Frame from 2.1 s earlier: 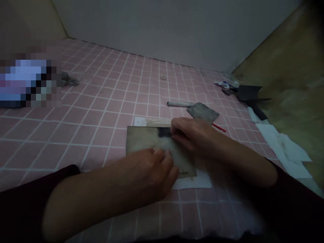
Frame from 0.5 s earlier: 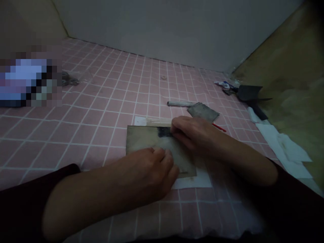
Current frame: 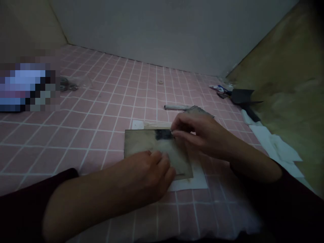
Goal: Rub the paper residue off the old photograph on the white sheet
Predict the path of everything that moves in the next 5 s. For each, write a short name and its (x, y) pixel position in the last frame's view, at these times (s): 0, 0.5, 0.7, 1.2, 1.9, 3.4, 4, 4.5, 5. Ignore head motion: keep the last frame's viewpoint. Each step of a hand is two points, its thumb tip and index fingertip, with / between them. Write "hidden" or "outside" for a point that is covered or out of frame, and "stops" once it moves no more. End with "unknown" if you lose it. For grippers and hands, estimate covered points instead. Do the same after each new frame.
small cream-colored ring: (173, 133) (177, 130) (179, 129) (178, 123) (180, 122) (172, 123) (178, 122) (172, 123) (164, 139)
left hand: (163, 176)/(162, 174) (158, 177)/(159, 176) stops
right hand: (179, 133)/(178, 134) (177, 126)/(175, 128) (177, 125)/(176, 126) (178, 122)/(175, 121) (180, 121)/(178, 119) (174, 128)/(171, 123) (179, 120)/(175, 119) (172, 125)/(171, 119) (168, 141)/(167, 143)

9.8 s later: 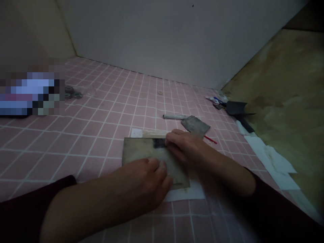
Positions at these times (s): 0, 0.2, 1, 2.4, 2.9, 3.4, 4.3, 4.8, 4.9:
right hand: (168, 146)/(168, 150) (164, 146)/(164, 150) (165, 146)/(165, 152) (164, 146)/(163, 151) (165, 146)/(165, 149) (172, 145)/(173, 149) (162, 147)/(161, 152) (162, 146)/(162, 152) (165, 146)/(165, 150)

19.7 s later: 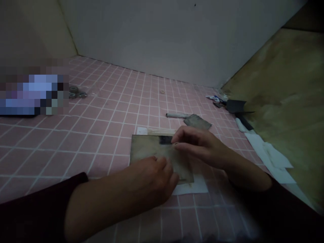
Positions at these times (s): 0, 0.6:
small cream-colored ring: (175, 144) (187, 141)
right hand: (178, 147)/(178, 148) (187, 139)/(181, 136)

